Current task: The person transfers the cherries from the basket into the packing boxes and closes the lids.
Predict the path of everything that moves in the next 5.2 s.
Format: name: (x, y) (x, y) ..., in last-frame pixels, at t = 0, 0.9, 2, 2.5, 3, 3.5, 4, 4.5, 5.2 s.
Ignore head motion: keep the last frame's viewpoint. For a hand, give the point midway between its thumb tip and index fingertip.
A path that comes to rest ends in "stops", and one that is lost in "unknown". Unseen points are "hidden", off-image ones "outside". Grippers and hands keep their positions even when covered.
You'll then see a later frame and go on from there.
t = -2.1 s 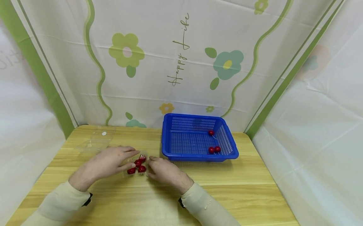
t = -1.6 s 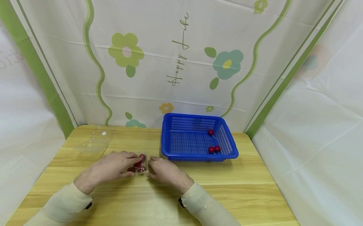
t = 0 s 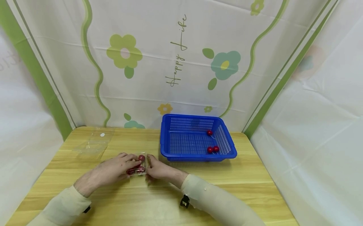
clear plastic box of cherries: (135, 164) (137, 164) (137, 164) (137, 164) (136, 163) (132, 157) (130, 149) (128, 144) (126, 137)
left hand: (135, 172) (127, 163) (126, 162) (132, 165) (139, 166) (135, 159) (132, 151) (131, 146) (128, 138)
right hand: (144, 163) (147, 162) (148, 162) (148, 162) (144, 163) (145, 155) (155, 147) (157, 148) (157, 150)

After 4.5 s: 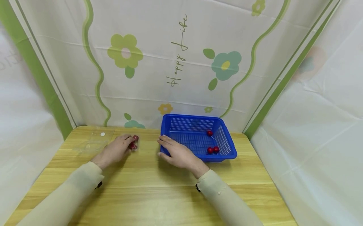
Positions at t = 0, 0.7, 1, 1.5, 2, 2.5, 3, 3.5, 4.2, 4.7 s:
clear plastic box of cherries: (128, 144) (126, 137) (124, 134) stops
clear plastic box with white sticker: (95, 142) (95, 142) (95, 142) (95, 142) (95, 142) (95, 142) (95, 143) (91, 142) (103, 135) (121, 140)
left hand: (131, 146) (128, 138) (126, 137) (123, 134) (119, 134) (106, 139) (99, 143) (96, 141) (108, 138) (125, 143)

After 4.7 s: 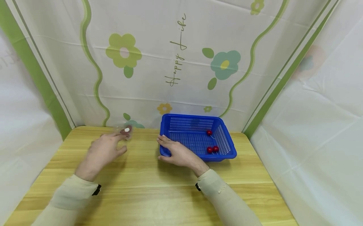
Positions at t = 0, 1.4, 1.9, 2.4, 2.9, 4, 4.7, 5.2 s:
clear plastic box with white sticker: (120, 141) (141, 157) (141, 159) (143, 158) stops
left hand: (124, 143) (146, 153) (135, 162) (139, 166) (142, 164) stops

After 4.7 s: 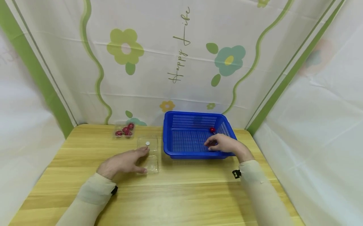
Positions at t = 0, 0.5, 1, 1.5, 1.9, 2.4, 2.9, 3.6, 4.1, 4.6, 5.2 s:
red cherry: hidden hidden hidden hidden (207, 150) (202, 145) (197, 141) (184, 141) (176, 142) (165, 146) (156, 155)
right hand: (207, 149) (211, 153) (210, 154) (209, 156) (206, 153) (201, 146) (196, 142) (183, 142) (174, 143) (164, 148) (155, 156)

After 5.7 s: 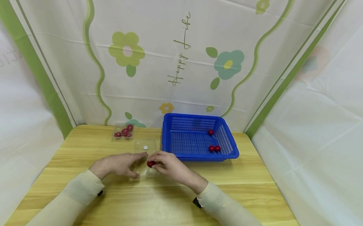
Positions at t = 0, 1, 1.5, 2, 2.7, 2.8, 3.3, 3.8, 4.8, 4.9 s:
red cherry: (151, 164) (149, 171) stops
right hand: (148, 165) (147, 174) (146, 174) (151, 161) (172, 146) (175, 145) (190, 142) (202, 141) (208, 150) (209, 151)

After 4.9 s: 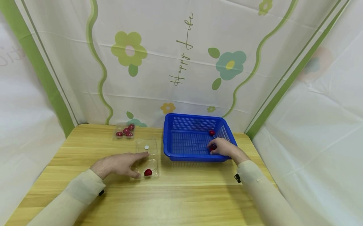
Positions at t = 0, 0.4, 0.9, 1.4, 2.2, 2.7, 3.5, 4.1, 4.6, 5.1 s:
red cherry: (213, 148) (211, 149) (206, 146) (202, 142) (191, 138) (183, 138) (167, 139) (156, 148) (149, 158) (147, 165)
right hand: (210, 151) (209, 153) (204, 148) (200, 143) (189, 139) (180, 140) (163, 141) (152, 150) (145, 160) (143, 168)

